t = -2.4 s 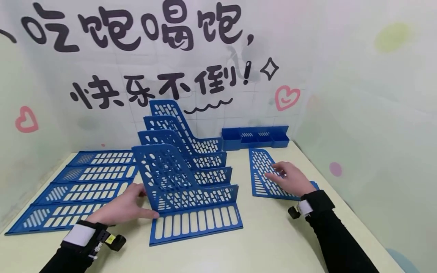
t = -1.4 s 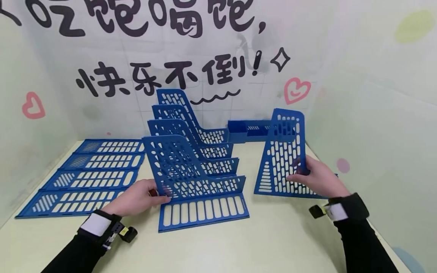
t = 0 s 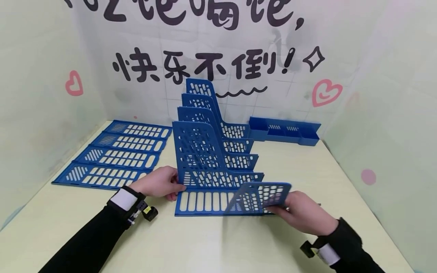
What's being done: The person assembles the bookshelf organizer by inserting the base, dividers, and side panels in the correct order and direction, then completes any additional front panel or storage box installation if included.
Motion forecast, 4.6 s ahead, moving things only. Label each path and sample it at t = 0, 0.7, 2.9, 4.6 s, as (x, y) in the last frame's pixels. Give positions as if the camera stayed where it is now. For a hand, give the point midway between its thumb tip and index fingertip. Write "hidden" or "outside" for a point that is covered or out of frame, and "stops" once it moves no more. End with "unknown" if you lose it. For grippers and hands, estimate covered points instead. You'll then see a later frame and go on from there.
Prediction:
blue file rack with dividers: (210, 152) hidden (236, 148) (316, 183)
blue perforated L-shaped side panel: (258, 199) (195, 197) (206, 215) (302, 222)
right hand: (260, 207) (208, 212) (264, 187) (305, 183)

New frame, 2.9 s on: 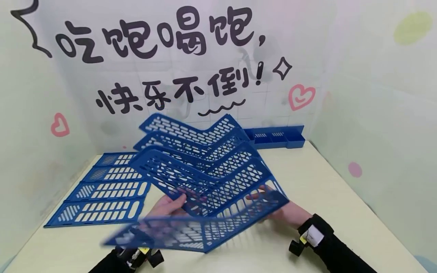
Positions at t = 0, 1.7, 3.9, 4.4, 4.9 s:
blue file rack with dividers: (205, 167) (260, 193) (264, 198) (264, 198) (276, 176)
blue perforated L-shaped side panel: (195, 231) (287, 224) (303, 226) (303, 226) (311, 218)
flat blue slotted base panel: (106, 190) (115, 188) (186, 207) stops
left hand: (186, 193) (106, 191) (178, 196) stops
right hand: (251, 194) (289, 184) unknown

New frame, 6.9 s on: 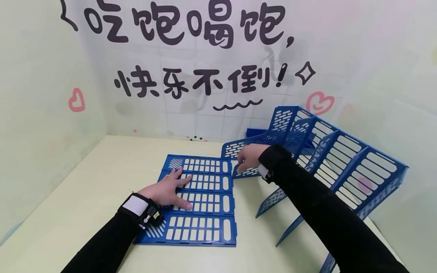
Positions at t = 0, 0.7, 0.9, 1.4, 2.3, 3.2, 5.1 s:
blue file rack with dividers: (318, 159) (316, 159) (315, 159) (313, 161) (299, 157) (298, 158) (293, 163)
blue perforated L-shaped side panel: (355, 220) (357, 216) (354, 216) (351, 223) (337, 217) (315, 237) (303, 243)
right hand: (232, 167) (234, 166) (231, 162) (226, 162) (209, 158) (228, 195) (242, 233)

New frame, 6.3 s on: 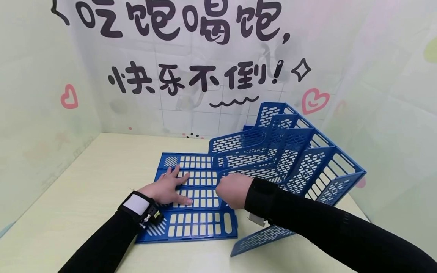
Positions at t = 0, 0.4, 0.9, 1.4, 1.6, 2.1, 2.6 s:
blue perforated L-shaped side panel: (287, 231) (294, 238) (324, 202) (316, 214) (317, 213) (315, 211) (313, 210)
right hand: (221, 199) (224, 202) (213, 200) (241, 248) (239, 237) (234, 230) (231, 231)

